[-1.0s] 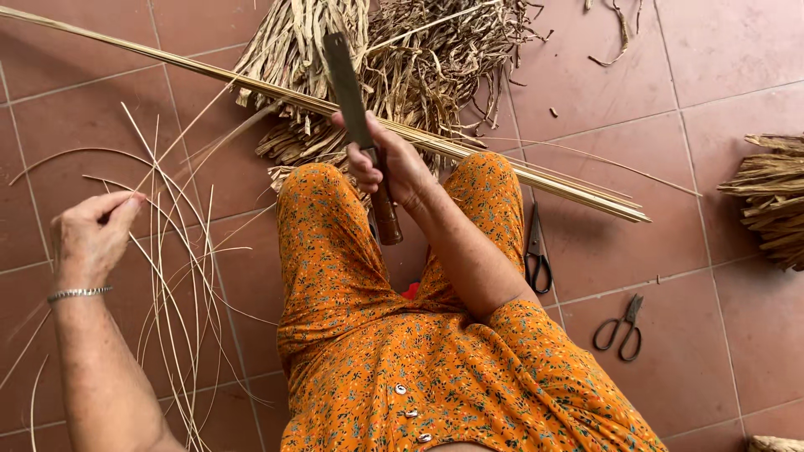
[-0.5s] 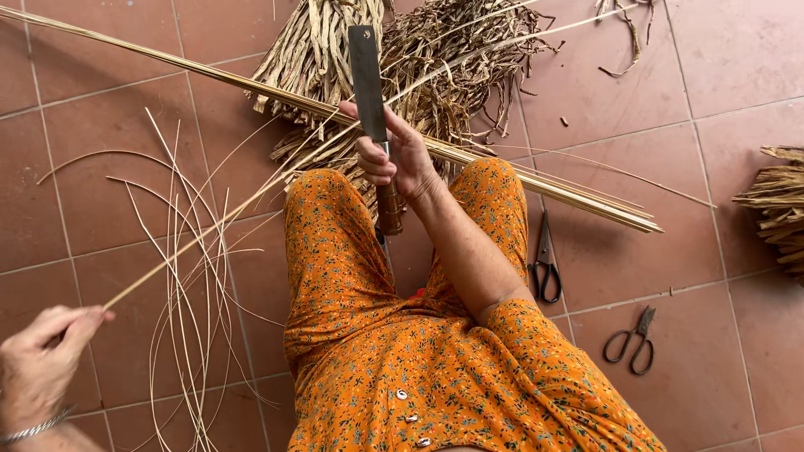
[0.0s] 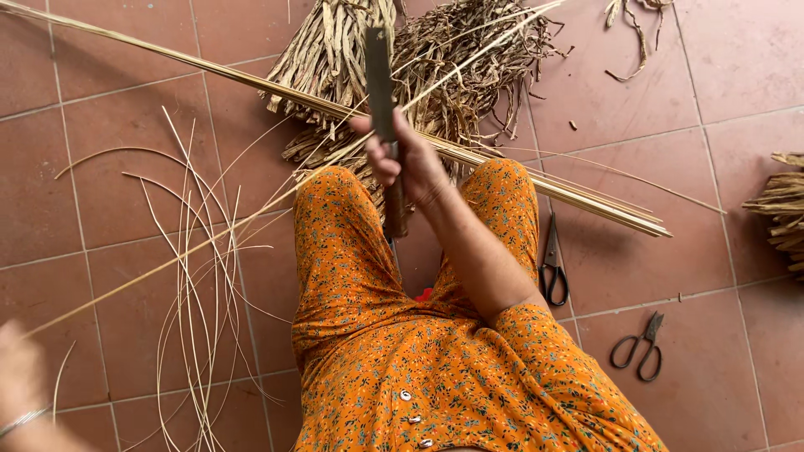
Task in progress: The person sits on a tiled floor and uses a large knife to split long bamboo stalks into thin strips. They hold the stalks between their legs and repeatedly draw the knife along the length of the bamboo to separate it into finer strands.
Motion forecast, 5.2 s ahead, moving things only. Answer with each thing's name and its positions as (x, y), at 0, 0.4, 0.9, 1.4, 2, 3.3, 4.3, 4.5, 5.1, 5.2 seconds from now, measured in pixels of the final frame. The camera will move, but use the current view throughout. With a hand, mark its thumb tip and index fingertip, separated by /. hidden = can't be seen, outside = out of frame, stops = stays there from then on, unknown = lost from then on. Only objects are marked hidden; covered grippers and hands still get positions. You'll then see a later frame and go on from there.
large knife with wooden handle: (386, 131) (332, 184) (433, 102) (331, 184) (420, 118) (418, 220) stops
long thin bamboo strip: (295, 188) (304, 186) (248, 210) (252, 238) (252, 205) (190, 242) (201, 247) stops
left hand: (67, 307)/(47, 300) (276, 206)/(276, 201) (163, 263)/(165, 264) (307, 198)/(316, 192) (287, 195)/(282, 188) (381, 206)/(380, 203) (389, 214)/(386, 217) stops
right hand: (395, 109)/(353, 131) (345, 158)/(307, 165) (450, 82)/(403, 88) (346, 166)/(312, 168) (435, 103)/(400, 87) (438, 213)/(401, 198) (446, 215)/(397, 206) (444, 214)/(397, 205) stops

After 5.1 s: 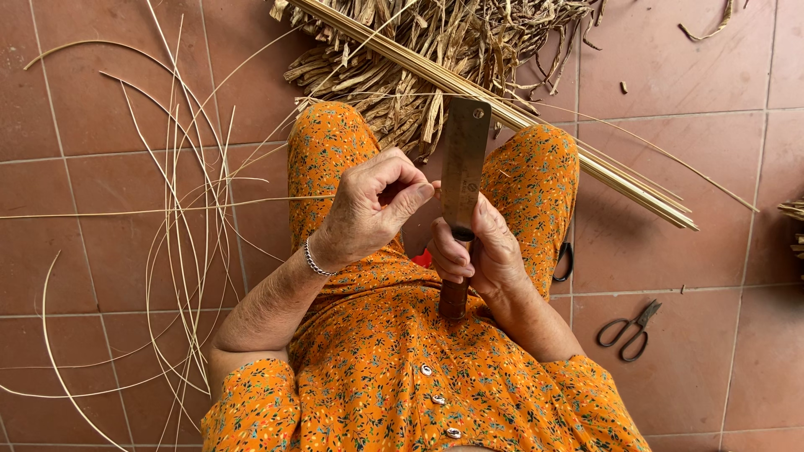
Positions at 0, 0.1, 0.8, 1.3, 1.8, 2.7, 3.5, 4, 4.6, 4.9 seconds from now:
large knife with wooden handle: (461, 208) (461, 209) (461, 206) (461, 205) (456, 200) (452, 200) (459, 190) (458, 213) (474, 417) (548, 412)
long thin bamboo strip: (220, 206) (221, 206) (219, 207) (218, 204) (216, 206) (217, 221) (203, 225) (222, 212) (248, 211) (249, 211)
left hand: (432, 189)/(420, 192) (432, 188)/(420, 191) (428, 192)/(423, 191) (426, 184)/(417, 189) (428, 180)/(419, 185) (441, 190)/(416, 197) (378, 198)/(386, 208) (411, 220)/(412, 209) (391, 411)/(378, 405) (403, 382)/(400, 351)
right hand: (486, 202)/(439, 184) (487, 203)/(439, 184) (487, 196)/(443, 182) (486, 187)/(437, 180) (482, 188)/(441, 178) (477, 190)/(443, 187) (489, 166)/(445, 170) (488, 210)/(431, 199) (495, 402)/(433, 426) (553, 384)/(468, 410)

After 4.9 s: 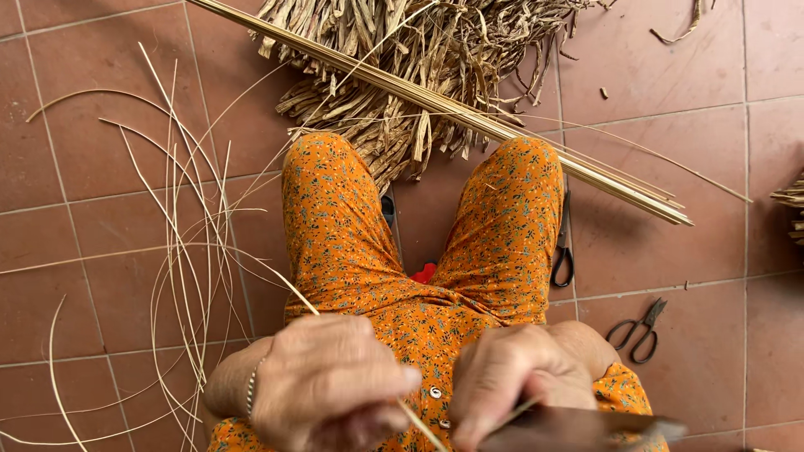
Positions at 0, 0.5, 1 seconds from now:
large knife with wooden handle: (553, 432) (561, 292) (546, 187)
long thin bamboo strip: (232, 249) (237, 260) (231, 286)
left hand: (401, 412)/(396, 379) (413, 388)/(395, 360) (415, 328)/(377, 314)
right hand: (556, 401)/(472, 435) (569, 295)/(483, 300) (579, 198)/(504, 192)

